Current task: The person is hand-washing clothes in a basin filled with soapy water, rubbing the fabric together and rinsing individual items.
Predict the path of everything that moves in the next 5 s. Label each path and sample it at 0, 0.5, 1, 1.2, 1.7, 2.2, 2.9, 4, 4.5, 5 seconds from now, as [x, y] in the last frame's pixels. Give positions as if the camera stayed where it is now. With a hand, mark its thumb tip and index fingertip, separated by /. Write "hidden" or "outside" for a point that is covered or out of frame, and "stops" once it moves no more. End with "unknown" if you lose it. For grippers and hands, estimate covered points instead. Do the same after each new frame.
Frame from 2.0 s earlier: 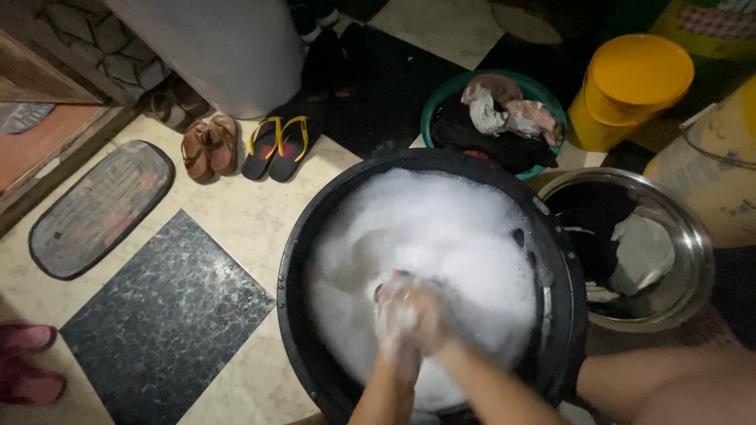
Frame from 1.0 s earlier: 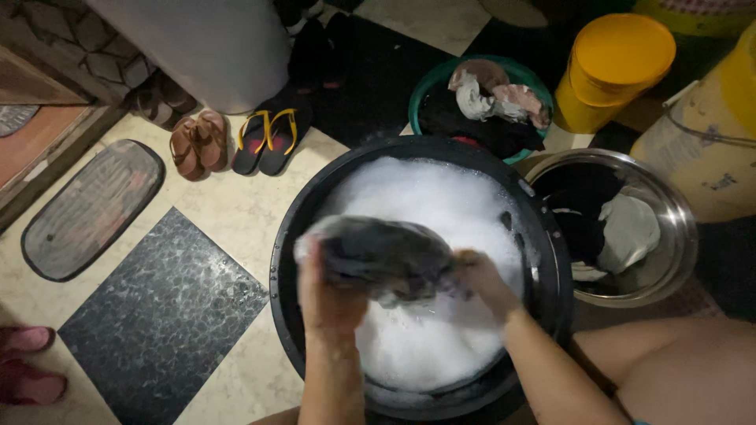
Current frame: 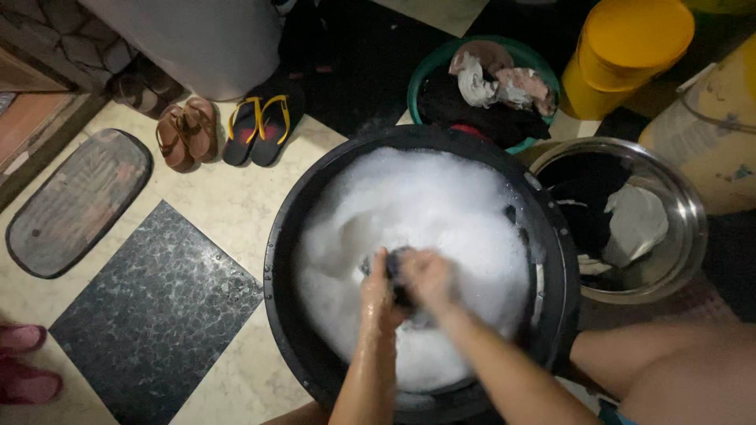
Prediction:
dark gray garment: [397, 274] [405, 276] [401, 266] [403, 271] [396, 270] [386, 262] [388, 251] [447, 271] [418, 278] [419, 270]
left hand: [379, 248]/[403, 253] [400, 273]/[399, 254] [385, 278]/[383, 253] [398, 290]/[402, 257] [385, 300]/[394, 254] [371, 285]/[375, 242] [345, 286]/[339, 283] [449, 280]/[457, 271] [354, 245]/[363, 237] [400, 232]/[420, 224]
right hand: [407, 270]/[415, 271] [444, 256]/[433, 250] [457, 258]/[442, 255] [435, 276]/[424, 287] [444, 274]/[440, 269] [457, 247]/[447, 252] [433, 225]/[435, 224] [454, 258]/[450, 248] [459, 249]/[449, 245] [402, 211]/[415, 222]

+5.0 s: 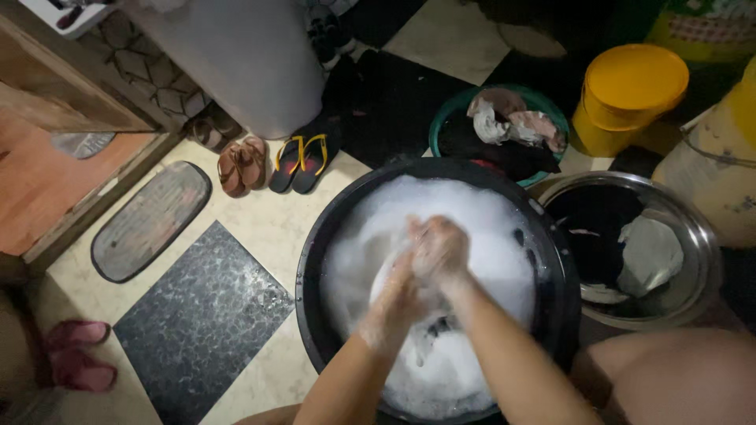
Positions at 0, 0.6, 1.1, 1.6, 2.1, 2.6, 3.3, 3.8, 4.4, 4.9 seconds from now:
dark gray garment: [423, 283] [432, 287] [409, 278] [425, 306] [426, 294] [414, 276] [422, 288] [437, 290] [396, 247] [407, 299]
left hand: [407, 249]/[425, 245] [425, 286]/[414, 257] [358, 249]/[381, 245] [417, 275]/[428, 277] [389, 258]/[405, 262] [395, 258]/[396, 254] [404, 298]/[395, 295] [406, 258]/[424, 261] [317, 237]/[372, 219] [401, 274]/[423, 271]
right hand: [408, 230]/[420, 241] [434, 220]/[445, 228] [438, 278]/[436, 259] [411, 260]/[419, 265] [443, 249]/[449, 255] [425, 319]/[420, 301] [409, 257]/[413, 264] [467, 245]/[470, 242] [442, 274]/[447, 268] [397, 281]/[400, 285]

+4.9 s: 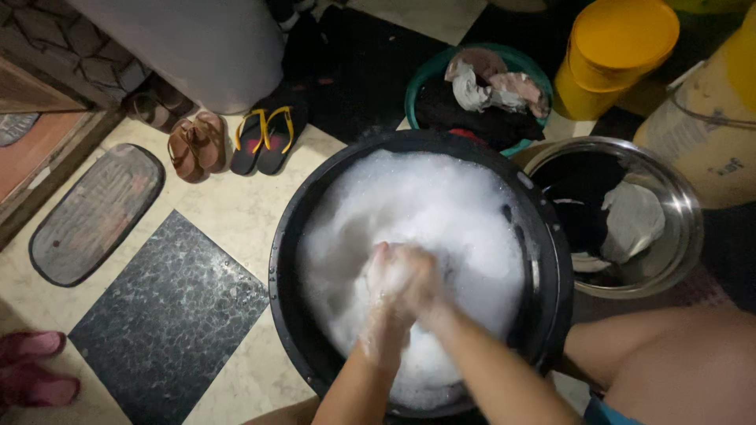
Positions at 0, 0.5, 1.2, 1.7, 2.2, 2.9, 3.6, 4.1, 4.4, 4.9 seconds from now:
dark gray garment: [396, 281] [403, 276] [382, 269] [411, 276] [428, 283] [386, 252] [413, 266] [407, 246] [380, 240] [408, 270]
left hand: [389, 254]/[411, 250] [378, 241]/[392, 254] [303, 239]/[341, 230] [401, 251]/[422, 256] [401, 250]/[421, 256] [320, 246]/[358, 232] [399, 261]/[410, 256] [326, 246]/[372, 237] [291, 243]/[340, 216] [375, 274]/[390, 278]
right hand: [384, 262]/[388, 266] [409, 249]/[417, 261] [423, 265]/[427, 247] [392, 243]/[404, 250] [441, 236]/[448, 242] [422, 256]/[430, 239] [387, 270]/[389, 284] [448, 229]/[459, 201] [424, 274]/[428, 256] [355, 288]/[368, 287]

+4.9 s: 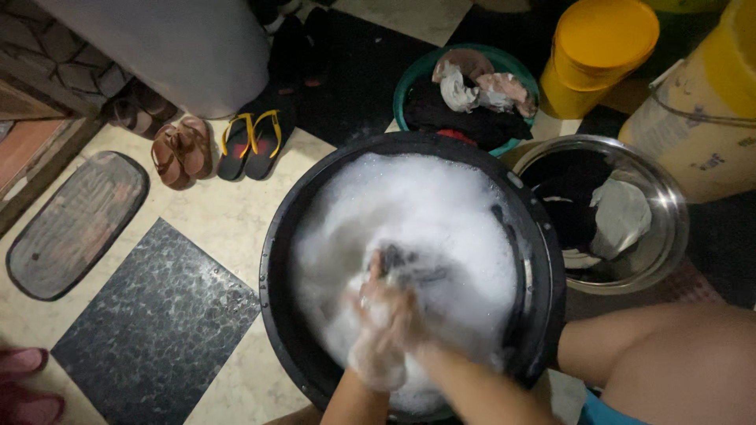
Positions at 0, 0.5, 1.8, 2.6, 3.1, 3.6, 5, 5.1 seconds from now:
dark gray garment: [402, 269] [396, 264] [410, 266] [412, 264] [397, 257] [408, 283] [407, 274] [405, 275]
left hand: [369, 274]/[384, 278] [375, 250]/[398, 253] [395, 264]/[412, 260] [361, 253]/[389, 248] [342, 256]/[376, 245] [393, 257]/[416, 259] [365, 261]/[391, 255] [373, 260]/[398, 255]
right hand: [349, 289]/[362, 288] [375, 274]/[384, 274] [388, 244]/[397, 253] [437, 252]/[436, 227] [384, 288]/[387, 260] [388, 256]/[399, 259] [362, 303]/[366, 286] [370, 286]/[376, 276]

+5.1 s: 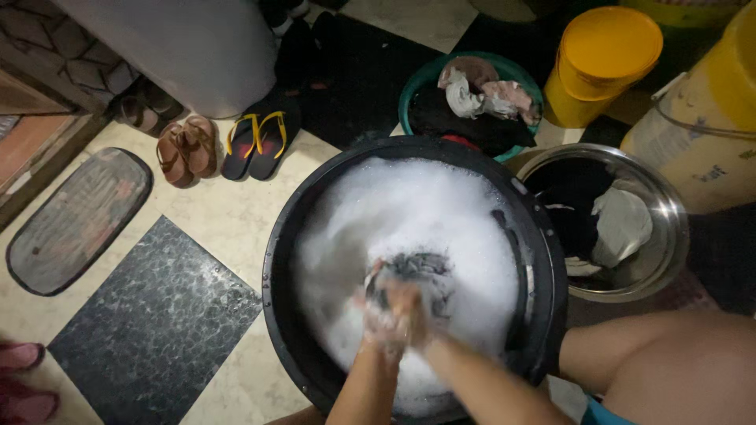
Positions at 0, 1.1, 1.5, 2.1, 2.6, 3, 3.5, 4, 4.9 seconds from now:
dark gray garment: [406, 281] [406, 255] [402, 289] [409, 281] [408, 262] [374, 247] [408, 266] [407, 275] [392, 259]
left hand: [375, 265]/[399, 261] [336, 248]/[375, 259] [369, 279]/[399, 290] [378, 270]/[403, 260] [372, 252]/[409, 247] [257, 263]/[326, 221] [389, 269]/[404, 267] [381, 258]/[391, 270] [361, 256]/[381, 249]
right hand: [372, 291]/[378, 281] [434, 280]/[428, 263] [360, 322]/[361, 303] [381, 294]/[376, 285] [434, 256]/[442, 224] [434, 280]/[431, 269] [387, 281]/[394, 258] [396, 275]/[404, 283] [404, 270]/[409, 241]

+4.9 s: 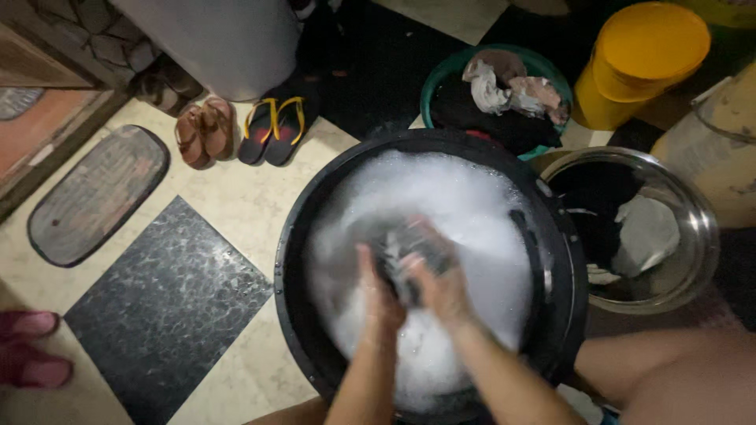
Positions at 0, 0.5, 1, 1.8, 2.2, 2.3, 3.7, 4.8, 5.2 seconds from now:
dark gray garment: [402, 255] [422, 264] [434, 265] [409, 277] [418, 265] [412, 266] [413, 284] [421, 251] [442, 235]
left hand: [371, 250]/[392, 244] [404, 258]/[420, 260] [387, 248]/[412, 256] [378, 258]/[399, 262] [406, 260]/[421, 265] [398, 260]/[413, 263] [395, 268]/[407, 268] [413, 262]/[421, 246] [429, 234]/[421, 216]
right hand: [414, 266]/[421, 237] [413, 246]/[423, 251] [475, 231]/[490, 220] [373, 311]/[379, 282] [420, 255]/[422, 242] [409, 269]/[411, 258] [381, 296]/[392, 300] [427, 246]/[426, 238] [437, 231]/[407, 232]

